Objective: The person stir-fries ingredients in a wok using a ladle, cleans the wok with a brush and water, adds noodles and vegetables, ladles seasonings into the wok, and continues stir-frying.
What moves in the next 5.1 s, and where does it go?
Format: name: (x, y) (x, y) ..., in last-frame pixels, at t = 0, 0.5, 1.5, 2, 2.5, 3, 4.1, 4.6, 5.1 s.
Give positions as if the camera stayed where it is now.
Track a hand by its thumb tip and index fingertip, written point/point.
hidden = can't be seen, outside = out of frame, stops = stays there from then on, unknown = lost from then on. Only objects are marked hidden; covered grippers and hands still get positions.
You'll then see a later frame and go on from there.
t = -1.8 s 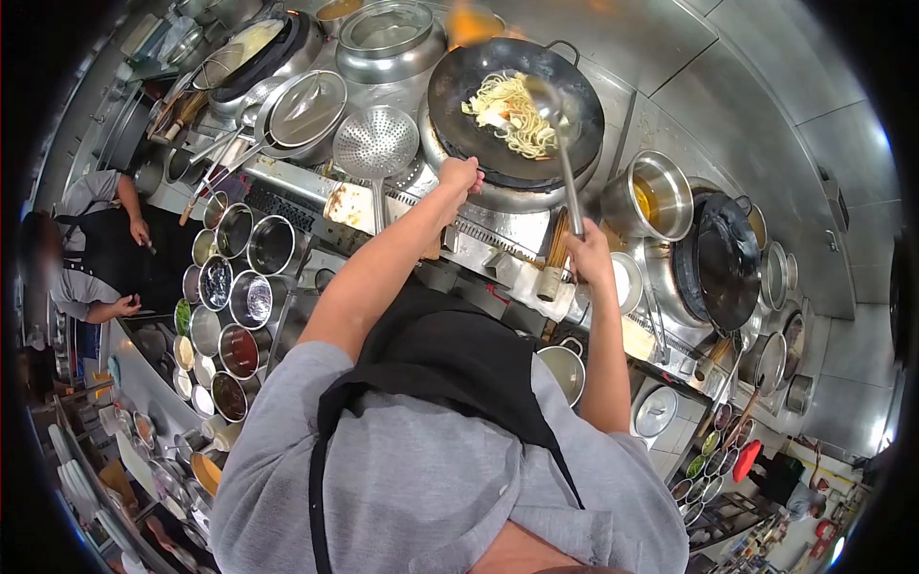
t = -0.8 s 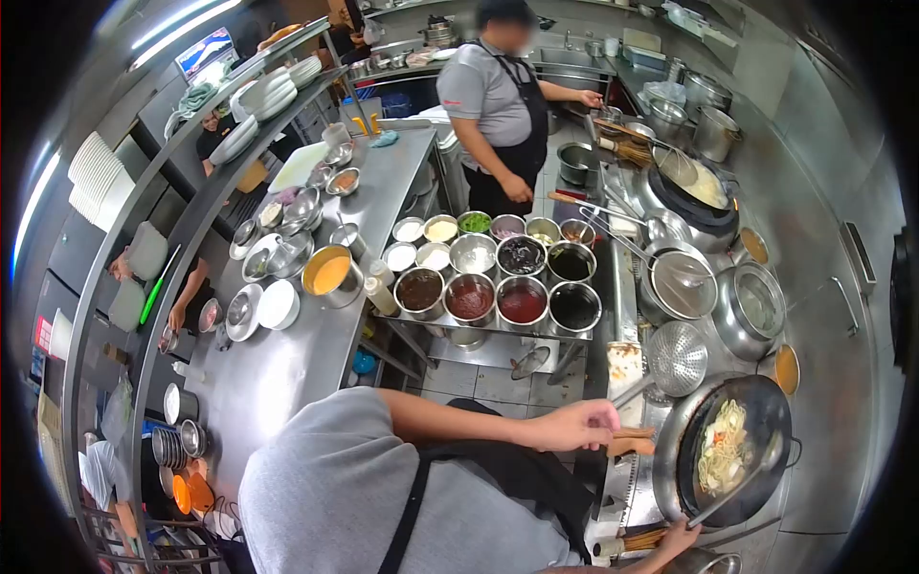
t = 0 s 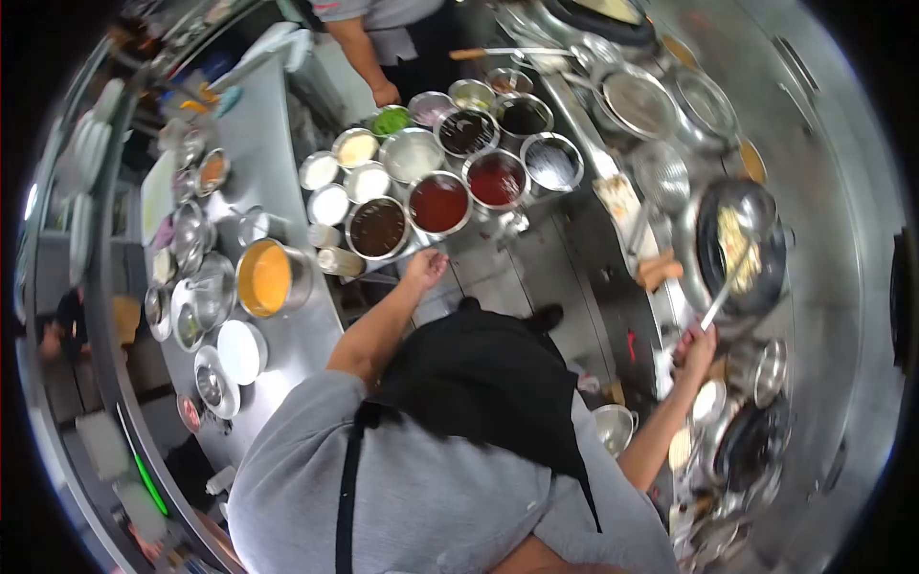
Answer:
long steel ladle with wooden handle: (735, 267) (580, 216) (580, 216) (591, 210) (633, 216) (777, 309) (573, 163) (578, 162) (755, 265)
left hand: (435, 250)/(435, 249) (443, 252)/(444, 247) (445, 295)/(445, 293) (445, 299)/(442, 296) (460, 288)/(459, 286) (528, 264)/(526, 261) (470, 312)/(464, 305) (475, 313)/(471, 305) (525, 302)/(522, 293)
right hand: (692, 324)/(696, 320) (571, 299)/(575, 288) (577, 305)/(576, 294) (585, 303)/(584, 291) (638, 303)/(631, 290) (740, 355)/(746, 352) (584, 220)/(579, 212) (589, 229)/(583, 220) (728, 334)/(729, 322)

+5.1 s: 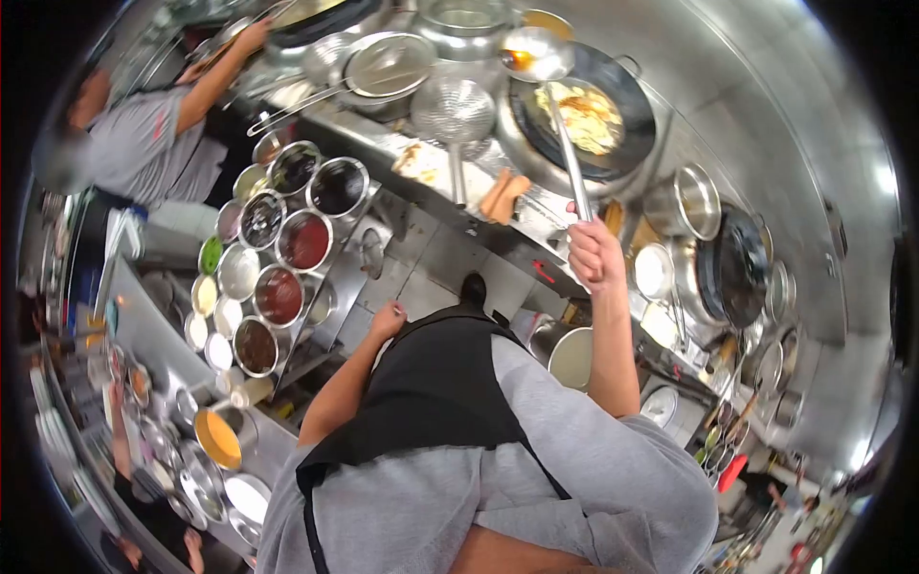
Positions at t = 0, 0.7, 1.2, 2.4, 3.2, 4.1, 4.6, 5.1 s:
long steel ladle with wooden handle: (560, 129) (655, 154) (639, 133) (274, 261) (266, 272) (593, 168) (626, 159) (601, 138)
translucent squeeze bottle of amber liquid: (251, 392) (251, 392) (251, 392) (251, 392) (251, 392) (218, 364) (475, 176) (562, 127)
left hand: (406, 315)/(401, 308) (573, 176)/(571, 143) (570, 229)/(561, 214) (308, 364)/(307, 360) (259, 381)/(249, 397) (236, 347)/(222, 355) (506, 183)/(445, 152) (582, 149)/(547, 117)
right hand: (582, 223)/(575, 210) (640, 216)/(641, 213) (629, 191)/(634, 185) (331, 307)/(330, 293) (314, 308)/(313, 300) (614, 241)/(619, 228) (619, 226)/(621, 220) (618, 204)/(621, 191)

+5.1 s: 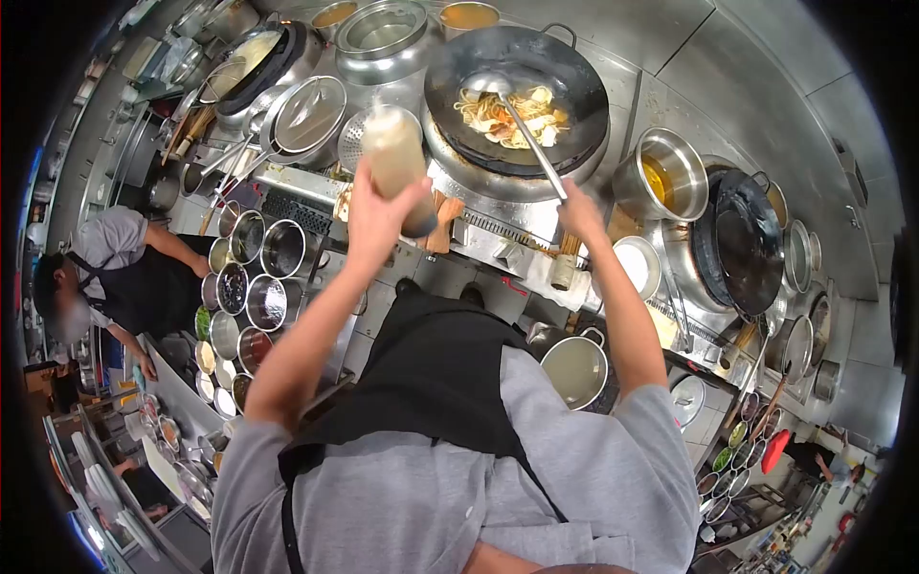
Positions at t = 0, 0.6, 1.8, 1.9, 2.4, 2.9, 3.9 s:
long steel ladle with wooden handle: (526, 132) (557, 157) (572, 123) (551, 122) (492, 173) (265, 337) (221, 480)
translucent squeeze bottle of amber liquid: (398, 165) (433, 81) (299, 282) (280, 332) (242, 443) stops
left hand: (428, 182)/(394, 153) (449, 94)/(439, 60) (315, 283)/(294, 261) (295, 332)/(274, 321) (249, 434)/(242, 447) (274, 419)/(282, 415) (245, 512)/(249, 504)
right hand: (562, 204)/(565, 187) (563, 253)/(569, 243) (568, 196)/(582, 184) (561, 189)/(572, 174) (534, 246)/(536, 231) (345, 373)/(347, 361) (191, 390)/(190, 391)

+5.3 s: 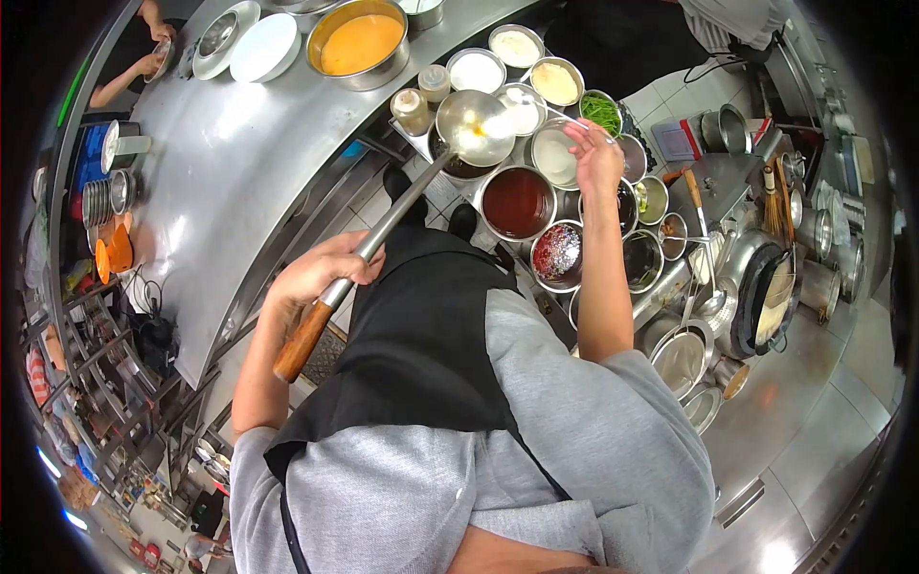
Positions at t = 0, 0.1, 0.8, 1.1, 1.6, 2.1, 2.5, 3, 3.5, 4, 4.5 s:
long steel ladle with wooden handle: (404, 204) (415, 196) (413, 183) (417, 178) (425, 176) (434, 182) (426, 186) (398, 185) (394, 169) (408, 162) (411, 150)
small metal seasoning spoon: (543, 108) (571, 108) (563, 90) (563, 92) (581, 112) (577, 114) (581, 112) (532, 47) (526, 42) (528, 43) (545, 40)
left hand: (365, 279)/(368, 268) (377, 270)/(380, 259) (359, 270)/(368, 254) (359, 267)/(367, 251) (364, 267)/(373, 251) (371, 271)/(378, 254) (382, 261)/(387, 249) (343, 273)/(349, 260) (332, 260)/(338, 245) (348, 245)/(355, 236) (359, 230)/(365, 222)
right hand: (593, 125)/(582, 120) (605, 120)/(594, 116) (592, 110)/(585, 105) (585, 106)/(579, 102) (594, 133)/(587, 126) (590, 137)/(588, 131) (609, 135)/(600, 125) (557, 49)/(551, 50) (558, 47)/(549, 47) (563, 52)/(555, 51) (596, 61)/(585, 55)

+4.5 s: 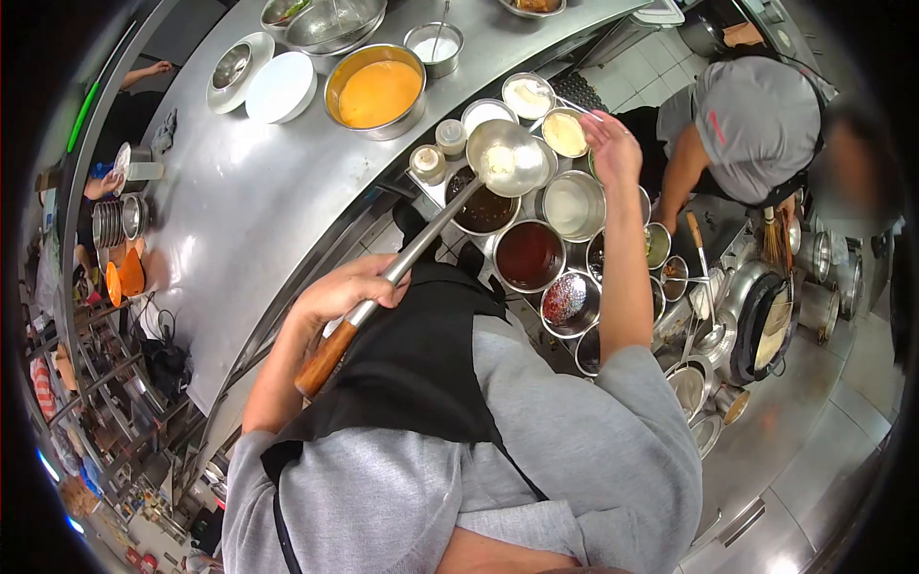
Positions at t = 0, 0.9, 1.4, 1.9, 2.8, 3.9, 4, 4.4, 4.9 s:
long steel ladle with wooden handle: (438, 225) (440, 275) (443, 251) (504, 318) (532, 540) (540, 557) (553, 549) (549, 537) (540, 549)
small metal seasoning spoon: (559, 100) (548, 103) (537, 104) hidden hidden hidden hidden hidden hidden
left hand: (391, 301)/(396, 291) (394, 368)/(397, 352) (396, 340)/(400, 322) (421, 362)/(432, 346) outside (497, 564)/(502, 560) (489, 564)/(495, 561) (517, 562)/(522, 556) (518, 561)/(521, 554)
right hand: (606, 118)/(595, 111) (585, 110)/(576, 106) (547, 120)/(548, 105) (543, 336)/(517, 329) (491, 531)/(493, 536) (522, 543)/(518, 541) (533, 537)/(529, 535) (495, 543)/(498, 545) (487, 555)/(492, 556)

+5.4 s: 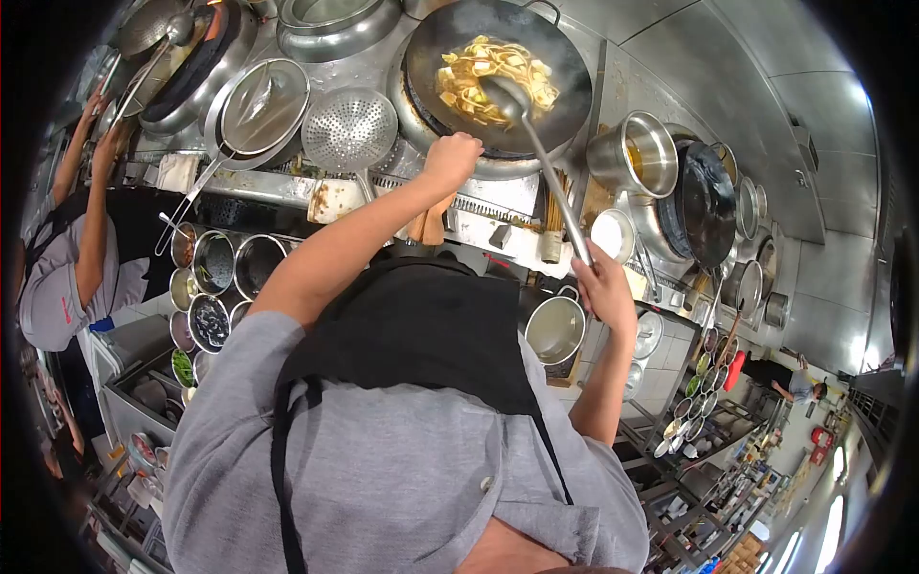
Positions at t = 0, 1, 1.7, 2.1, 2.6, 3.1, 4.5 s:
long steel ladle with wooden handle: (543, 158) (560, 106) (565, 132) (558, 148) (555, 106) (506, 150) (522, 72)
folded orange cloth: (429, 224) (429, 224) (429, 224) (429, 224) (437, 201) (403, 223) (353, 269)
left hand: (481, 154)/(472, 153) (483, 153)/(470, 146) (535, 303)/(537, 283) (542, 343)/(544, 326) (454, 214)/(424, 201) (389, 203)/(406, 201) (369, 267)/(369, 236)
right hand: (571, 262)/(573, 245) (542, 165)/(544, 170) (547, 200)/(549, 202) (584, 200)/(581, 194) (555, 173)/(559, 168) (565, 248)/(563, 239) (550, 154)/(551, 141)

